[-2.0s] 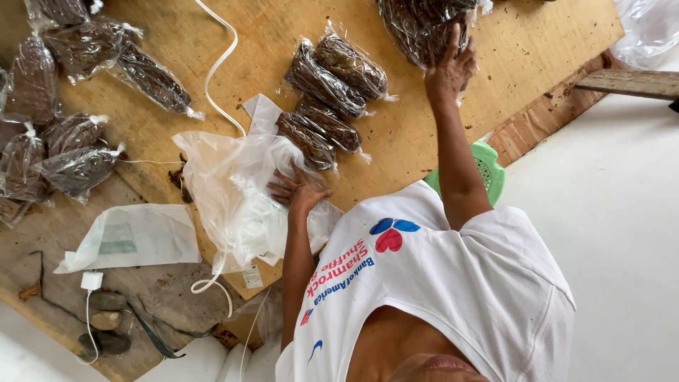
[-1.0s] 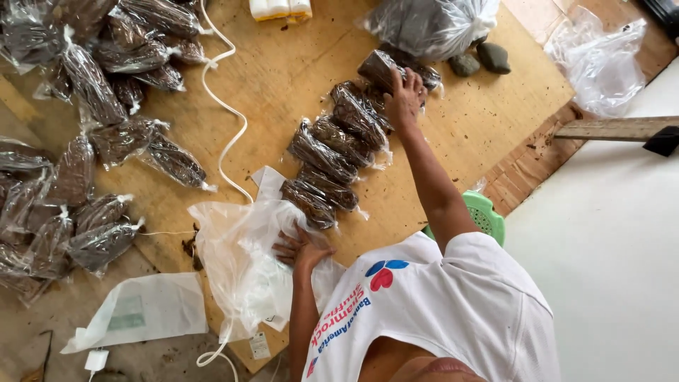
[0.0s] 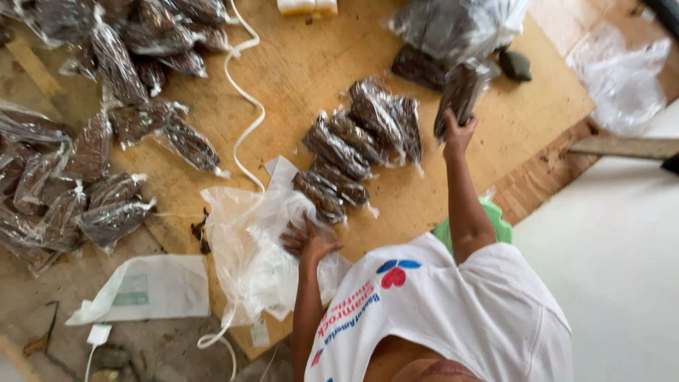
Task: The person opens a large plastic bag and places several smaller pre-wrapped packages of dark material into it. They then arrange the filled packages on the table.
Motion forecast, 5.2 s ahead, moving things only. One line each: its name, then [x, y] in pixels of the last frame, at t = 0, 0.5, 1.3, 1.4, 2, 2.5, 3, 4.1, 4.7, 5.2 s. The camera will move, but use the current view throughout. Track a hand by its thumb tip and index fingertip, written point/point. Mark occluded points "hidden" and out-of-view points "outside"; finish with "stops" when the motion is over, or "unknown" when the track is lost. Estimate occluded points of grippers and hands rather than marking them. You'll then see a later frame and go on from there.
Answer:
wrapped dark package: [459, 98] [435, 57] [420, 69] stops
wrapped dark package: [407, 127] [407, 127] [406, 96] [408, 89] [376, 85] [415, 49] [444, 25] [436, 36] [437, 45] [437, 44]
wrapped dark package: [375, 117] [375, 117] [375, 117] [375, 117] [370, 107] [408, 61] [414, 51] stops
right hand: [445, 104]/[467, 103] [444, 97]/[456, 70] [416, 116]/[431, 104] [417, 112]/[434, 95] [382, 125]/[394, 91] [427, 78]/[436, 57] [468, 58]/[476, 39] [439, 78]/[454, 42] [443, 82]/[452, 54] [444, 80]/[442, 53]

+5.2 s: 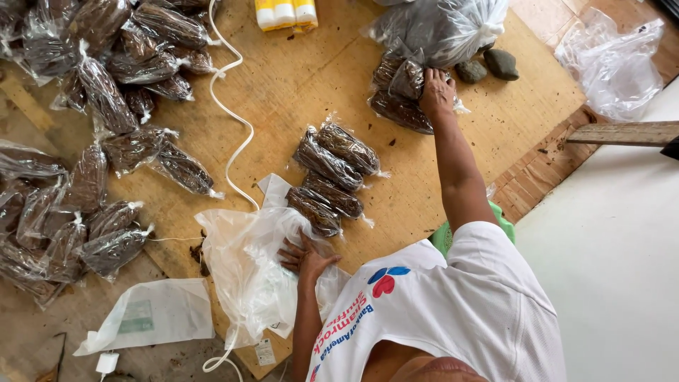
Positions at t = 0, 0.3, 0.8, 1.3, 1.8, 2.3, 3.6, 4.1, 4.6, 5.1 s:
wrapped dark package: [349, 149] [349, 149] [349, 149] [349, 149] [349, 149] [349, 149] [349, 149] [349, 149] [346, 155] [373, 130]
wrapped dark package: [407, 80] [406, 80] [488, 65] [404, 111] [404, 110] [440, 66] [447, 56] [345, 137] [342, 139] [400, 126]
left hand: [344, 255]/[297, 227] [344, 256]/[297, 228] [343, 256]/[297, 229] [345, 258]/[298, 228] [344, 257]/[298, 229] [341, 258]/[295, 230] [338, 258]/[291, 228] [343, 260]/[293, 228] [342, 261]/[295, 230] [340, 257]/[284, 221]
right hand: [431, 94]/[427, 67] [414, 91]/[425, 76] [473, 66]/[478, 62] [399, 134]/[411, 115] [403, 124]/[413, 111] [434, 80]/[457, 47] [438, 65]/[451, 49] [352, 158]/[358, 139] [347, 163]/[356, 147] [379, 145]/[380, 127]

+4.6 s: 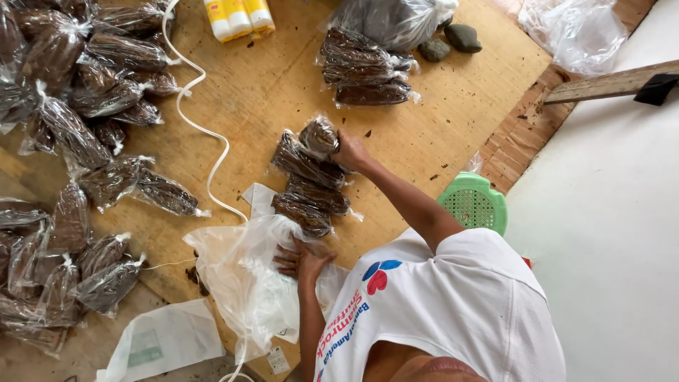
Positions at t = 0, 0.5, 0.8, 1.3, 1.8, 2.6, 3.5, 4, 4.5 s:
wrapped dark package: [302, 214] [302, 214] [302, 214] [302, 214] [302, 214] [302, 214] [302, 214] [315, 177] [311, 179]
wrapped dark package: [318, 195] [318, 195] [318, 195] [318, 195] [318, 195] [309, 189] [336, 157] stops
wrapped dark package: [308, 166] [308, 166] [308, 166] [308, 166] [308, 166] [295, 156] [337, 112] stops
wrapped dark package: [324, 151] [343, 121] [340, 135] [332, 133] [352, 56] hidden hidden hidden hidden
wrapped dark package: [319, 136] [371, 113] [339, 124] [333, 125] [378, 45] hidden hidden hidden hidden
wrapped dark package: [167, 194] [167, 194] [167, 194] [167, 194] [167, 194] [167, 194] [167, 194] [167, 194] [147, 210]
left hand: [338, 255]/[288, 233] [334, 251]/[274, 225] [339, 253]/[287, 232] [336, 252]/[286, 231] [334, 250]/[286, 231] [335, 245]/[287, 227] [302, 237]/[279, 234] [313, 247]/[297, 238] [170, 233]/[168, 228]
right hand: [328, 158]/[335, 141] [353, 135]/[351, 118] [350, 151]/[350, 117] [349, 146]/[345, 122] [368, 66]/[363, 26] [314, 195]/[296, 174] [310, 186]/[297, 174] [327, 195]/[303, 187] [266, 207]/[253, 199]

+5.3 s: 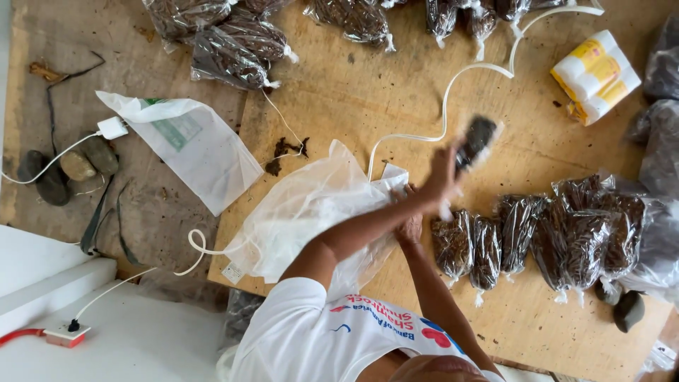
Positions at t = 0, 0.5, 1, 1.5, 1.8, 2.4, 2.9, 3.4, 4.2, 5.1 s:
wrapped dark package: [474, 143] [480, 219] stops
wrapped dark package: [352, 17] [352, 17] outside [502, 214] [485, 236] stops
wrapped dark package: outside outside outside outside outside outside [443, 66] [507, 244] [518, 238] [518, 238]
left hand: [468, 158]/[468, 137] [419, 83]/[411, 62] [378, 18]/[382, 2] [482, 191]/[521, 181] [407, 53]/[433, 20] [377, 12]/outside [404, 115]/[417, 94] [483, 240]/[505, 238] [403, 293]/[415, 279] [408, 293]/[415, 280]
right hand: [388, 202]/[396, 189] [388, 203]/[393, 188] [395, 199]/[397, 186] [398, 203]/[400, 191] [394, 198]/[397, 186] [394, 198]/[397, 185] [387, 195]/[392, 184] [395, 244]/[397, 238] [519, 306]/[519, 307] [504, 285]/[504, 278]

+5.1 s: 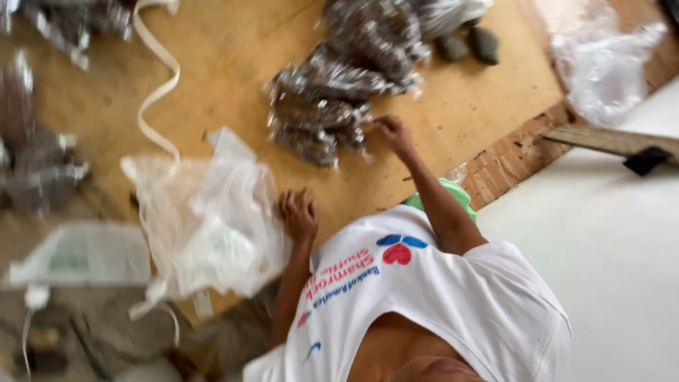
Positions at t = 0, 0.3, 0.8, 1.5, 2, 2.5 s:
wrapped dark package: [306, 145] [306, 145] [288, 165] [268, 143] [263, 144] [267, 150]
wrapped dark package: [348, 135] [348, 135] [348, 135] [348, 135] [348, 135] [310, 133]
wrapped dark package: [302, 115] [302, 115] [302, 115] [282, 131] [276, 129] [282, 136]
wrapped dark package: [327, 112] [327, 112] [327, 112] [289, 130] [283, 121] [294, 131]
wrapped dark package: [339, 80] [339, 80] [339, 80] [349, 88] [337, 100] [341, 89]
left hand: [314, 197]/[306, 184] [300, 185]/[293, 173] [287, 164]/[269, 158] [274, 146]/[261, 134] [305, 150]/[295, 129] [311, 153]/[299, 154]
right hand: [378, 122]/[373, 118] [329, 142]/[328, 139] [300, 175]/[292, 171] [359, 101]/[356, 94] [353, 114]/[351, 106] [319, 166]/[308, 152]

